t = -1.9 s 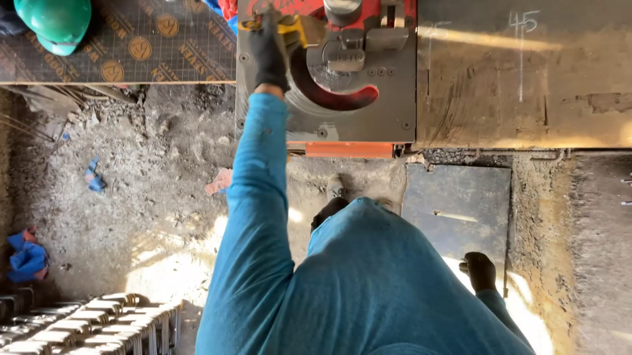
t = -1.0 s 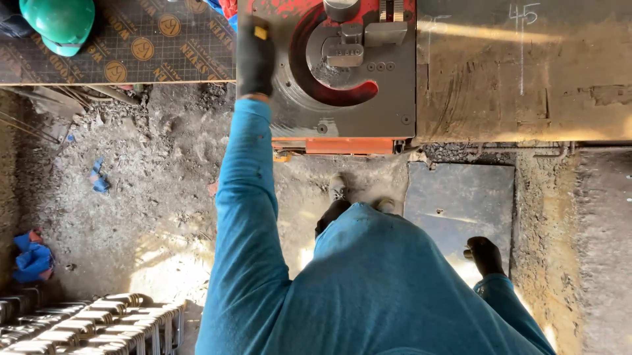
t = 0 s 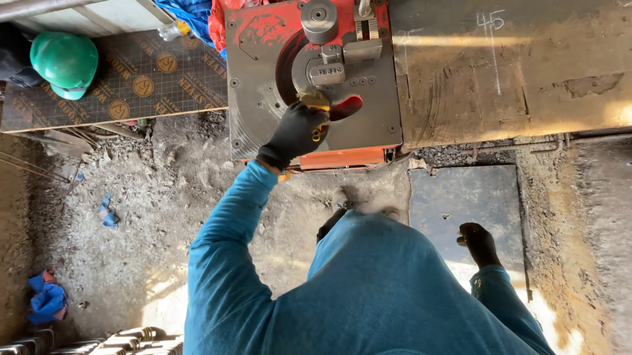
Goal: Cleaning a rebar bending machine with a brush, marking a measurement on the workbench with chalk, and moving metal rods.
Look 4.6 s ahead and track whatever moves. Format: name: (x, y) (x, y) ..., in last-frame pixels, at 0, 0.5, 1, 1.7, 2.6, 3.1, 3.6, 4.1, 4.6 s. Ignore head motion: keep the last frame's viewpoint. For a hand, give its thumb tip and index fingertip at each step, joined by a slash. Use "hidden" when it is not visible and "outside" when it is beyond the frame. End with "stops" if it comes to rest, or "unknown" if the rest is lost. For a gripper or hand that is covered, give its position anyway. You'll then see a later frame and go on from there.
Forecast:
yellow-handled paintbrush: (317, 110) (326, 110) (300, 109) (314, 108) (349, 93) (280, 103) (272, 84) (277, 88) (311, 105)
left hand: (329, 124)/(327, 122) (340, 129)/(339, 119) (308, 115)/(309, 102) (319, 116)/(314, 109) (356, 107)/(355, 95) (292, 113)/(285, 101) (265, 80)/(274, 91) (287, 97)/(283, 85) (323, 113)/(319, 103)
right hand: (459, 229)/(458, 229) (456, 243)/(455, 232) (450, 235)/(453, 223) (466, 95)/(463, 85) stops

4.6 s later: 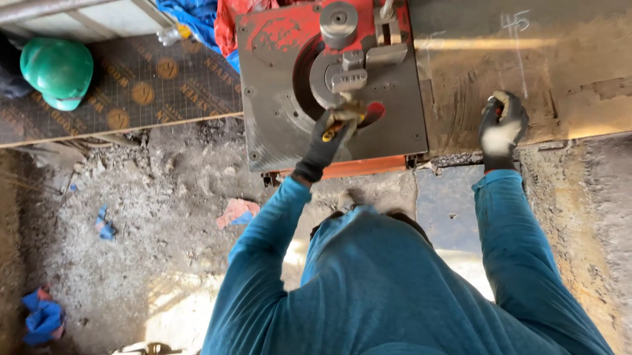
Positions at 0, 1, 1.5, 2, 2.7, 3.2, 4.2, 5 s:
yellow-handled paintbrush: (342, 116) (302, 84) (313, 68) (325, 58) (320, 46) (310, 75) (282, 82) (326, 69)
left hand: (355, 125)/(351, 114) (296, 93)/(295, 87) (316, 64)/(314, 56) (327, 54)/(330, 45) (324, 51)/(320, 42) (313, 71)/(312, 66) (281, 77)/(274, 67) (325, 71)/(325, 63)

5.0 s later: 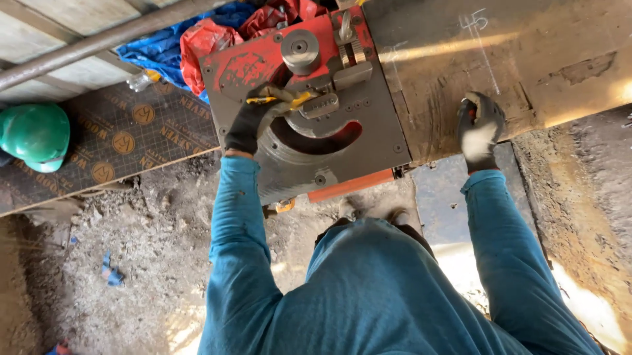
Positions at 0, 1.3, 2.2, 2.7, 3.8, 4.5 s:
yellow-handled paintbrush: (294, 100) (264, 123) (212, 73) (290, 83) (319, 11) outside
left hand: (293, 102)/(292, 94) (258, 119)/(258, 116) (233, 73)/(225, 65) (303, 108)/(307, 94) (338, 21)/(328, 1) outside

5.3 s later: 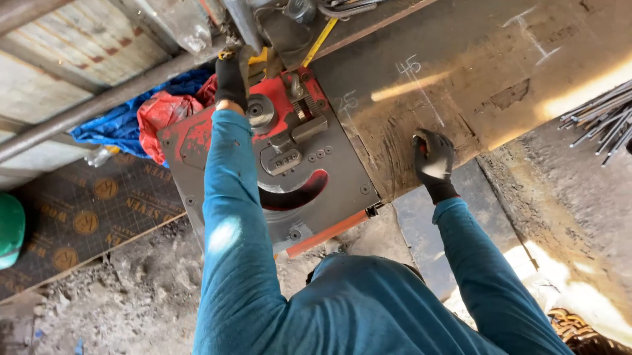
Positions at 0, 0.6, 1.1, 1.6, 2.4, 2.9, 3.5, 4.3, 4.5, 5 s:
yellow-handled paintbrush: (257, 59) (183, 178) (140, 229) (150, 187) (258, 204) (313, 206) (306, 187) (275, 180) (291, 188) (309, 178)
left hand: (252, 48)/(253, 49) (173, 171)/(173, 176) (126, 234)/(134, 237) (135, 187)/(144, 187) (255, 211)/(248, 203) (323, 222)/(318, 214) (312, 186)/(300, 183) (268, 174)/(252, 173) (288, 185)/(282, 185) (309, 174)/(306, 176)
right hand: (418, 138)/(416, 131) (422, 139)/(415, 132) (421, 135)/(417, 131) (424, 131)/(421, 124) (422, 131)/(418, 128) (420, 136)/(416, 131) (420, 132)/(417, 129) (424, 147)/(418, 145) (422, 143)/(415, 140) (414, 136)/(414, 133)

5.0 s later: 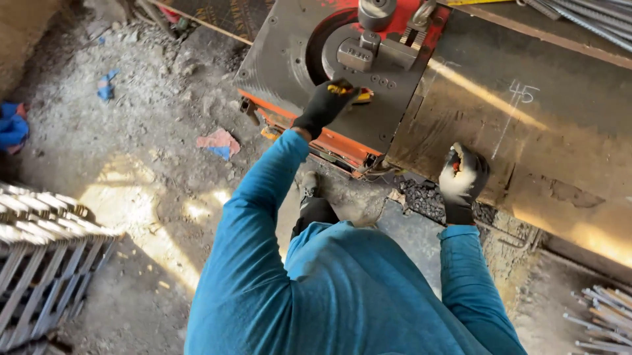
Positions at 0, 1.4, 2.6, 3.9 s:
yellow-handled paintbrush: (354, 95) (329, 89) (310, 62) (314, 33)
left hand: (358, 91)/(354, 91) (324, 102)/(333, 90) (315, 50)/(319, 37) (329, 22)/(324, 20)
right hand: (456, 146)/(459, 143) (416, 118)/(421, 114) (403, 130)/(409, 128) (416, 128)/(420, 121)

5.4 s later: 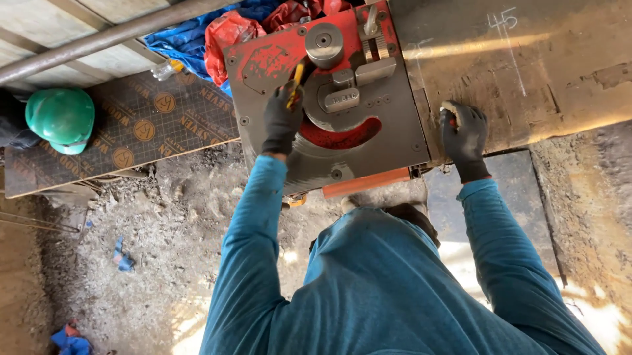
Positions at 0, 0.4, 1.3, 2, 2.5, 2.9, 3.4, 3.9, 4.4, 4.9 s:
yellow-handled paintbrush: (297, 80) (297, 78) (277, 118) (294, 67) (297, 77) (286, 89) (292, 75) (299, 74) (291, 77) (290, 74)
left hand: (301, 90)/(293, 81) (299, 84)/(291, 78) (268, 127)/(262, 126) (296, 53)/(291, 54) (301, 87)/(297, 81) (292, 96)/(286, 88) (294, 88)/(288, 80) (302, 83)/(298, 75) (289, 88)/(287, 81) (293, 85)/(290, 75)

